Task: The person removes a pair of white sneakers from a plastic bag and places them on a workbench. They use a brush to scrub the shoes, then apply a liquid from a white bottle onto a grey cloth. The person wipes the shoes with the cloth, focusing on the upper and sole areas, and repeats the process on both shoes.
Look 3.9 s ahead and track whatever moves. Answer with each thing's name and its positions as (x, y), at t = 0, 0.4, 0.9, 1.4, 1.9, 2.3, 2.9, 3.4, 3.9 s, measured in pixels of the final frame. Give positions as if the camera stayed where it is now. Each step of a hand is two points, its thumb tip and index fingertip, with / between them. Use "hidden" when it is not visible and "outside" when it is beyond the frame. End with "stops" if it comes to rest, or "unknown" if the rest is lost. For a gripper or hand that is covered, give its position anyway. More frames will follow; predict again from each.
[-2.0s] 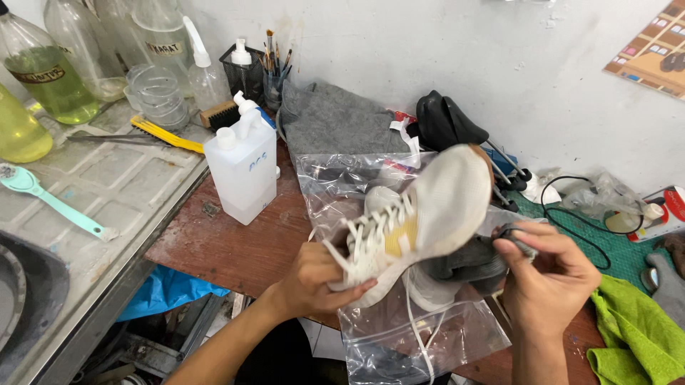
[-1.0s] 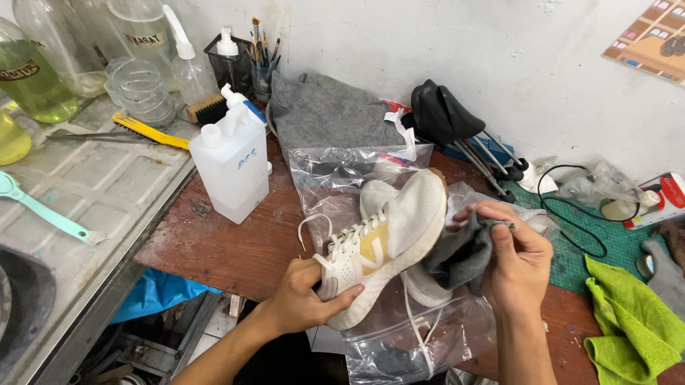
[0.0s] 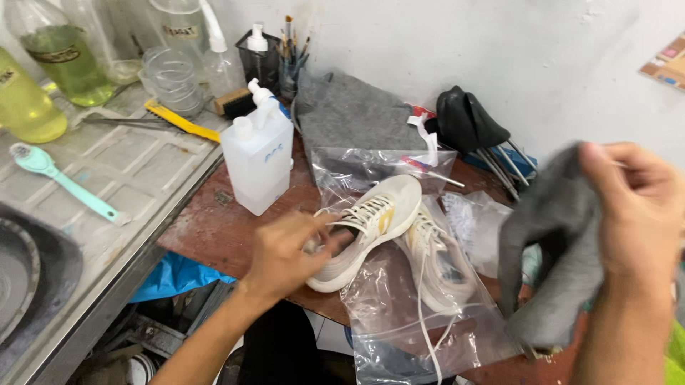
white sneaker with yellow logo: (364, 230) (356, 242) stops
grey cloth: (551, 251) (396, 224) (407, 237) (409, 237) (411, 238) (412, 240) (460, 240) (459, 251) (455, 252)
translucent white plastic jug: (258, 160) (272, 149) (334, 150) (343, 100) (360, 85) (351, 98) (315, 144) (263, 159) (252, 164)
left hand: (347, 241)/(339, 223) (289, 175)/(238, 122) (352, 156)/(383, 115) (392, 121)/(435, 103) (406, 122)/(449, 109) (388, 127)/(440, 111) (328, 172)/(304, 120) (281, 170)/(238, 121) (357, 186)/(343, 147)
right hand: (586, 153)/(586, 169) (419, 128)/(408, 138) (437, 150)/(427, 159) (453, 160)/(450, 152) (462, 165)/(456, 160) (456, 166)/(448, 163) (579, 170)/(575, 183) (552, 166)/(552, 188) (535, 189)/(524, 196)

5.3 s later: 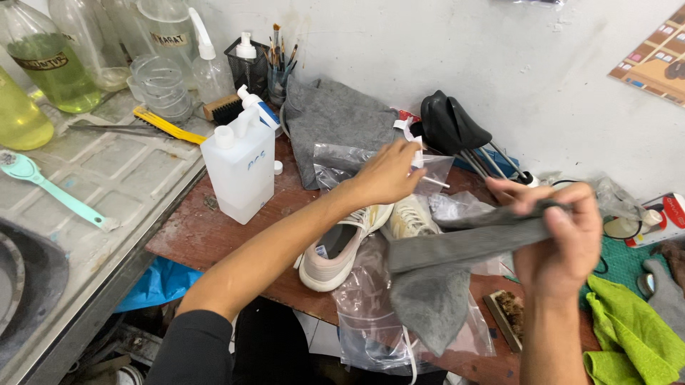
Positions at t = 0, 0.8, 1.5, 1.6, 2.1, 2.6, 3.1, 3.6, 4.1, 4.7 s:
white sneaker with yellow logo: (345, 235) (343, 211) (357, 230) (359, 233) (360, 234) (359, 235) (361, 230) (361, 236) stops
grey cloth: (439, 267) (511, 289) (458, 283) (455, 278) (449, 273) (455, 256) (436, 243) (440, 261) (425, 257) (434, 260)
left hand: (426, 181)/(423, 158) (372, 161)/(392, 142) (433, 157)/(444, 183) (439, 160)/(448, 186) (445, 170)/(456, 192) (445, 173)/(457, 194) (441, 166)/(452, 189) (440, 167)/(450, 190) (437, 165)/(445, 187) (438, 170)/(444, 190)
right hand: (548, 218)/(555, 215) (559, 231)/(564, 222) (443, 224)/(435, 213) (441, 218)/(432, 208) (435, 237)/(426, 227) (452, 214)/(441, 208) (419, 262)/(412, 245) (437, 246)/(428, 235) (425, 242)/(419, 229) (432, 234)/(423, 224)

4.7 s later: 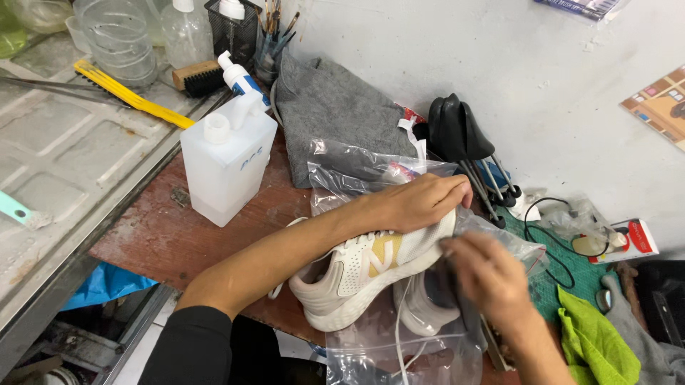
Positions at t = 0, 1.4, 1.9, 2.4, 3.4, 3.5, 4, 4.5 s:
white sneaker with yellow logo: (372, 260) (369, 248) (370, 243) (366, 240) (365, 238) (368, 238) (367, 236) (362, 231)
grey cloth: (455, 294) (432, 248) (436, 254) (434, 250) (443, 276) (448, 275) (435, 239) (437, 260)
left hand: (467, 192)/(466, 212) (440, 170)/(441, 191) (432, 164)/(434, 184) (428, 160)/(428, 183) (433, 153)/(438, 176) (438, 151)/(444, 175) (435, 147)/(441, 172) (421, 140)/(429, 165)
right hand: (453, 264)/(444, 252) (402, 268)/(396, 255) (380, 281)/(374, 272) (372, 282)/(369, 274) (429, 264)/(427, 258) (436, 258)/(433, 250) (397, 267)/(392, 256) (374, 292)/(366, 281)

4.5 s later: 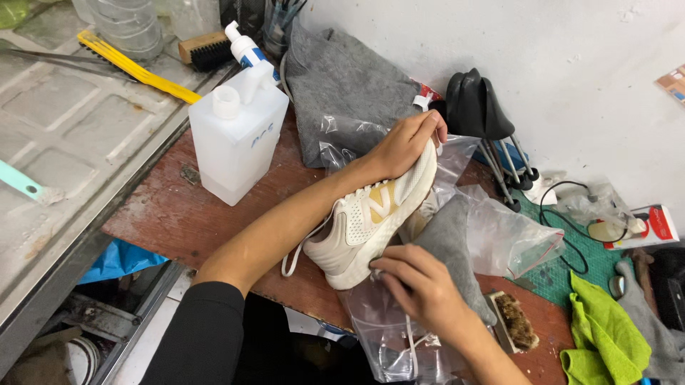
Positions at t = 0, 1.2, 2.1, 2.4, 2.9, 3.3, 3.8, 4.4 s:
grey cloth: (449, 244) (449, 242) (450, 244) (450, 238) (442, 261) (446, 246) stops
left hand: (436, 119)/(443, 146) (434, 121)/(439, 149) (435, 122)/(439, 149) (431, 118)/(434, 145) (431, 100)/(439, 132) (430, 101)/(438, 134) stops
right hand: (383, 275)/(376, 265) (383, 273)/(378, 261) (383, 272)/(378, 261) (387, 262)/(381, 253) (462, 263)/(462, 256) (384, 272)/(380, 259) (386, 273)/(381, 261) (379, 278)/(374, 266)

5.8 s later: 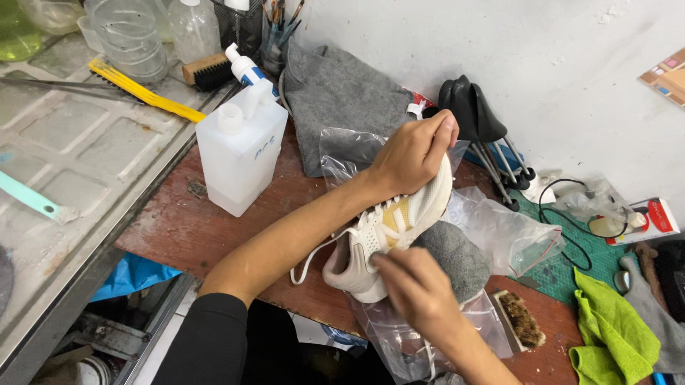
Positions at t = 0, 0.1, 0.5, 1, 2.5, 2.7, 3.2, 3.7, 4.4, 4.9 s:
grey cloth: (455, 257) (454, 256) (456, 257) (456, 255) (462, 261) (463, 260) (462, 262) (460, 265) (469, 272) (472, 274)
right hand: (379, 277)/(378, 263) (378, 276)/(376, 262) (384, 272)/(379, 259) (382, 272)/(378, 258) (385, 268)/(382, 255) (389, 275)/(380, 264) (390, 267)/(384, 256) (384, 265)/(377, 255) (394, 259)/(389, 247) (402, 271)/(394, 261)

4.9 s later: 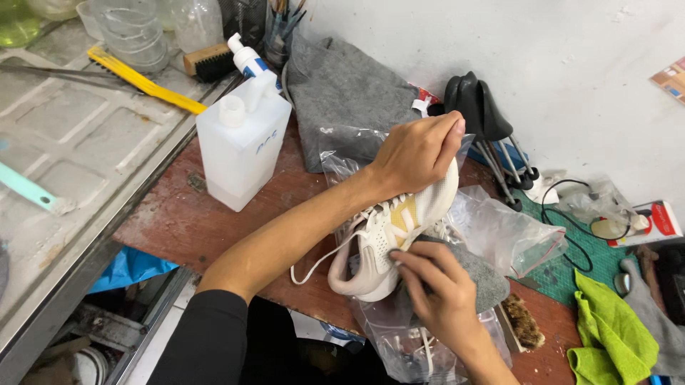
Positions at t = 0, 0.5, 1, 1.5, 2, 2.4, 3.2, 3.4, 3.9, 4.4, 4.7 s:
white sneaker with yellow logo: (396, 225) (394, 224) (396, 224) (395, 223) (395, 222) (395, 221) (385, 232) (413, 264) (458, 251) (447, 258) (444, 254)
grey cloth: (476, 276) (469, 280) (477, 285) (471, 290) (473, 300) (436, 325) (463, 324) (434, 368) (468, 333) (464, 336) (462, 335)
left hand: (457, 132)/(446, 148) (457, 131)/(446, 148) (459, 133)/(446, 149) (462, 134)/(451, 148) (464, 138)/(455, 147) (472, 141)/(458, 146) (419, 135)/(417, 143) (410, 166)/(397, 170) (486, 253)/(484, 230) (460, 224)/(471, 218) (458, 246)/(475, 221)
right hand: (404, 270)/(396, 260) (392, 276)/(385, 264) (396, 274)/(387, 265) (390, 271)/(384, 259) (394, 270)/(387, 259) (392, 249)/(388, 237) (371, 345)/(396, 305) (433, 355)/(484, 289) (541, 281)/(520, 230) (536, 234)/(512, 220) (532, 233)/(509, 223)

